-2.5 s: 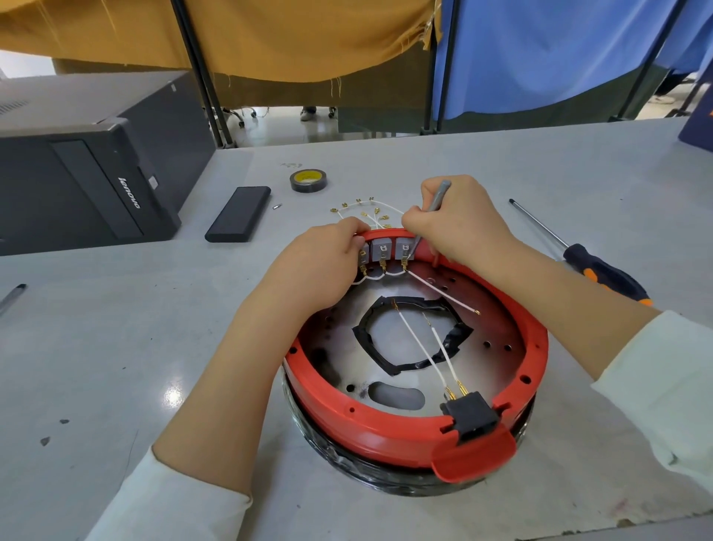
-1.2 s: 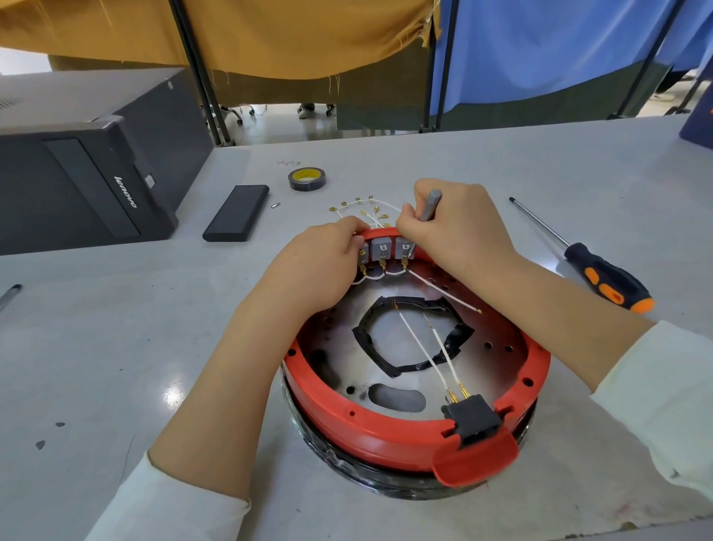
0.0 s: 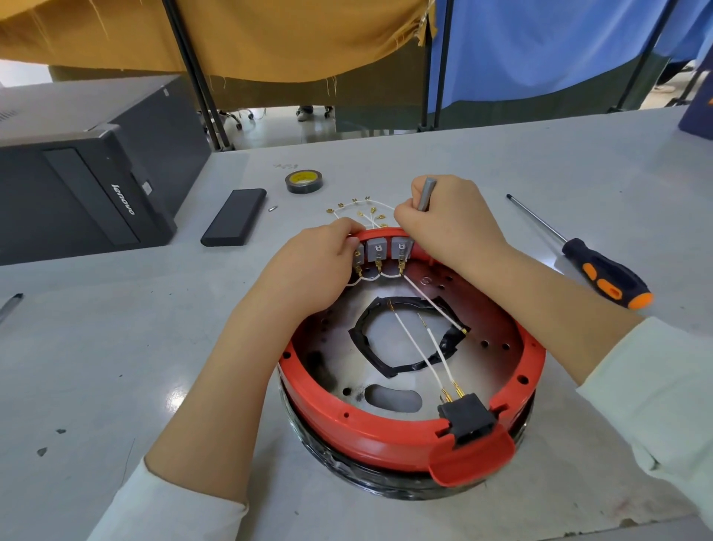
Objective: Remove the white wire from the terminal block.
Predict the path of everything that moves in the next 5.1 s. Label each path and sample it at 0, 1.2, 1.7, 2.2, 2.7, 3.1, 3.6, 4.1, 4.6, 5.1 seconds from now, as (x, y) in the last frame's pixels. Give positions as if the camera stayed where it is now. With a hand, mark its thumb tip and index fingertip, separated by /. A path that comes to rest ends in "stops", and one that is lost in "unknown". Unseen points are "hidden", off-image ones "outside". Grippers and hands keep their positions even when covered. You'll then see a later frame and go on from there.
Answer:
slim gray precision screwdriver: (419, 214) (405, 224) (407, 227) (404, 222) (398, 221) (390, 234) (393, 233) (401, 220) (395, 220) (390, 226)
left hand: (351, 230)/(364, 225) (347, 235)/(358, 235) (347, 233)/(356, 235) (346, 233)/(357, 233) (346, 233)/(359, 233) (348, 235)/(359, 235) (344, 235)/(356, 231) (335, 237)/(348, 234) (346, 234)/(359, 238) (347, 234)/(362, 237)
right hand: (411, 208)/(433, 213) (375, 219)/(405, 226) (381, 217)/(410, 228) (384, 215)/(410, 221) (384, 214)/(408, 217) (372, 221)/(404, 230) (377, 222)/(403, 225) (380, 208)/(410, 219) (371, 220)/(394, 222) (370, 225)/(392, 227)

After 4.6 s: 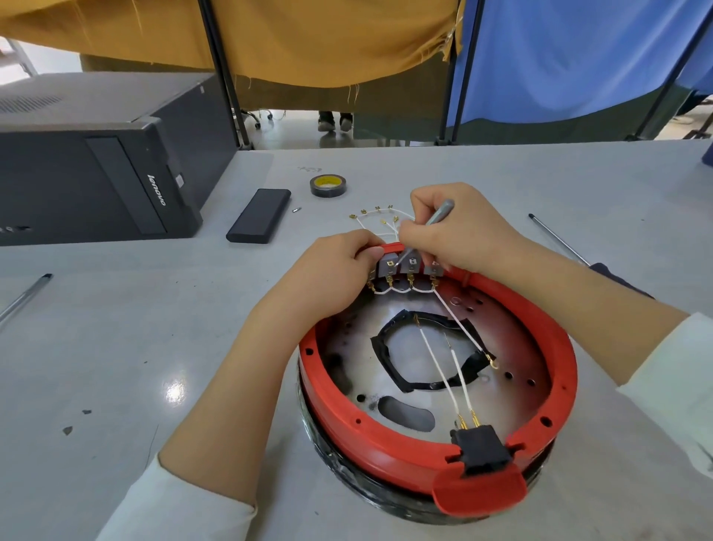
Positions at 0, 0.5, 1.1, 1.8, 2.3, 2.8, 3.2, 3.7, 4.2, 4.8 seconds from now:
round red appliance base: (436, 378) (435, 379) (436, 379) (432, 379) (432, 379) (433, 380) (433, 379) (439, 394) (447, 394) (448, 393)
slim gray precision screwdriver: (427, 231) (421, 237) (416, 232) (421, 233) (414, 229) (415, 230) (415, 233) (441, 237) (446, 238) (432, 248)
left hand: (376, 241)/(388, 245) (377, 242)/(390, 245) (375, 240)/(389, 242) (375, 240)/(389, 244) (376, 241)/(387, 243) (377, 240)/(389, 240) (375, 237)/(382, 233) (382, 245)/(384, 258) (387, 246)/(397, 255) (389, 245)/(398, 256)
right hand: (402, 229)/(427, 234) (401, 234)/(423, 238) (398, 228)/(420, 235) (404, 225)/(424, 233) (397, 228)/(419, 233) (398, 217)/(424, 227) (400, 223)/(426, 228) (423, 226)/(446, 238) (408, 231)/(445, 246) (410, 237)/(437, 249)

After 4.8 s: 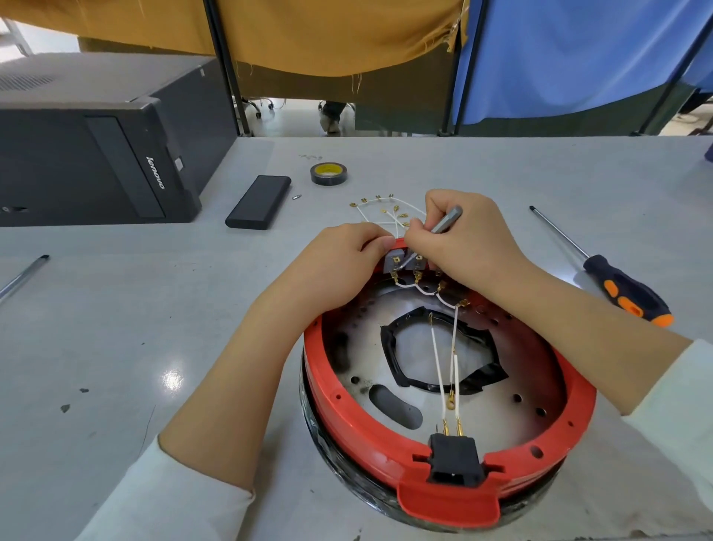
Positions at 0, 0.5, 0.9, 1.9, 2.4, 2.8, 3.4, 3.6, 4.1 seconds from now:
slim gray precision screwdriver: (432, 234) (425, 227) (428, 230) (406, 246) (393, 233) (396, 231) (416, 228) (422, 227) (423, 228)
left hand: (389, 231)/(397, 243) (390, 230)/(394, 241) (389, 228)/(393, 239) (383, 230)/(382, 262) (378, 233)/(382, 258) (379, 234)/(382, 260) (389, 229)/(397, 242) stops
right hand: (410, 224)/(437, 236) (405, 222)/(426, 228) (406, 217)/(430, 228) (373, 222)/(400, 236) (365, 207)/(393, 231) (370, 203)/(397, 233) (393, 195)/(424, 227) (397, 199)/(431, 227) (404, 221)/(429, 228)

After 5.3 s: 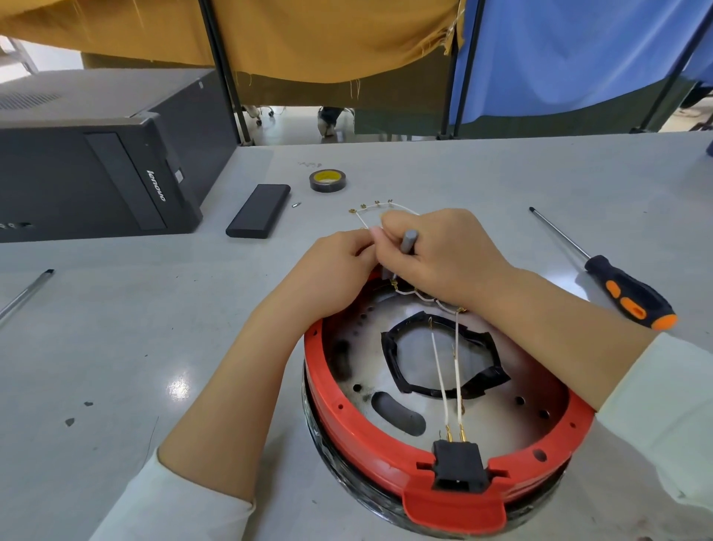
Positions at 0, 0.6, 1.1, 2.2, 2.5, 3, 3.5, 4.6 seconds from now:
slim gray precision screwdriver: (404, 251) (399, 248) (401, 251) (380, 250) (390, 238) (382, 246) (399, 237) (420, 237)
left hand: (378, 241)/(381, 269) (378, 237)/(382, 265) (380, 233)/(379, 267) (354, 255)/(360, 267) (378, 239)/(386, 260) (361, 254)/(365, 270) (386, 237)/(398, 255) (385, 238)/(393, 251)
right hand: (373, 233)/(407, 251) (373, 226)/(410, 249) (373, 228)/(401, 247) (351, 236)/(376, 244) (362, 215)/(393, 244) (353, 233)/(376, 244) (372, 206)/(405, 240) (401, 221)/(434, 237)

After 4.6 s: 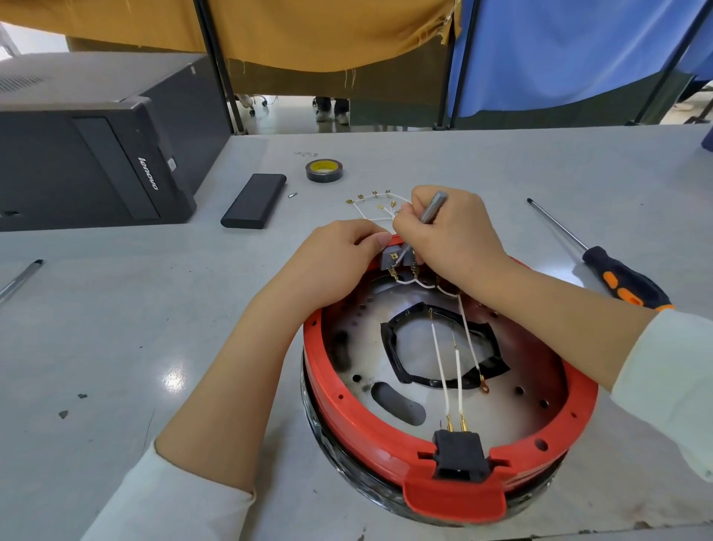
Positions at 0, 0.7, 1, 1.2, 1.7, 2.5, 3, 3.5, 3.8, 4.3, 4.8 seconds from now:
slim gray precision screwdriver: (421, 226) (416, 221) (414, 219) (414, 219) (407, 238) (401, 244) (408, 234) (402, 233) (409, 233) (403, 233) (416, 227)
left hand: (385, 227)/(393, 241) (385, 227)/(394, 242) (386, 227)/(395, 240) (388, 228)/(397, 241) (385, 226)/(381, 257) (379, 227)/(378, 262) (386, 225)/(385, 257) (383, 226)/(390, 244) (386, 224)/(393, 241) (382, 225)/(382, 251) (387, 227)/(393, 238)
right hand: (402, 210)/(436, 227) (395, 204)/(428, 223) (395, 207)/(423, 223) (397, 201)/(424, 223) (380, 215)/(406, 236) (373, 219)/(398, 242) (382, 206)/(417, 232) (376, 206)/(410, 235) (380, 205)/(418, 235) (378, 208)/(411, 234) (392, 186)/(427, 222)

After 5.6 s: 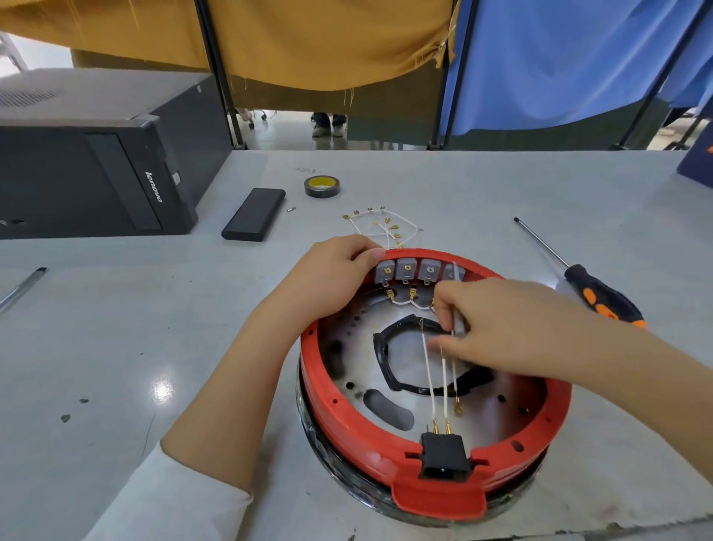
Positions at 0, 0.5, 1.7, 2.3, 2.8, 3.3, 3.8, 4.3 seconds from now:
round red appliance base: (432, 383) (434, 384) (437, 382) (417, 355) (426, 352) (464, 390) (442, 390) (437, 395)
slim gray precision screwdriver: (457, 301) (487, 243) (426, 234) (484, 241) (427, 217) (475, 230) (454, 191) (411, 234)
white wire with brass terminals: (435, 308) (425, 259) (390, 225) stops
left hand: (378, 244)/(387, 252) (378, 244)/(386, 252) (380, 245)/(389, 254) (364, 232)/(368, 219) (359, 248)/(370, 237) (382, 253)/(394, 252) (379, 257)/(396, 261) (385, 245)/(403, 265)
right hand: (420, 334)/(451, 323) (448, 270)/(472, 268) (388, 253)/(413, 250) (457, 261)/(470, 255) (398, 255)/(414, 240) (481, 249)/(464, 246) (441, 149)/(421, 210) (371, 202)/(398, 244)

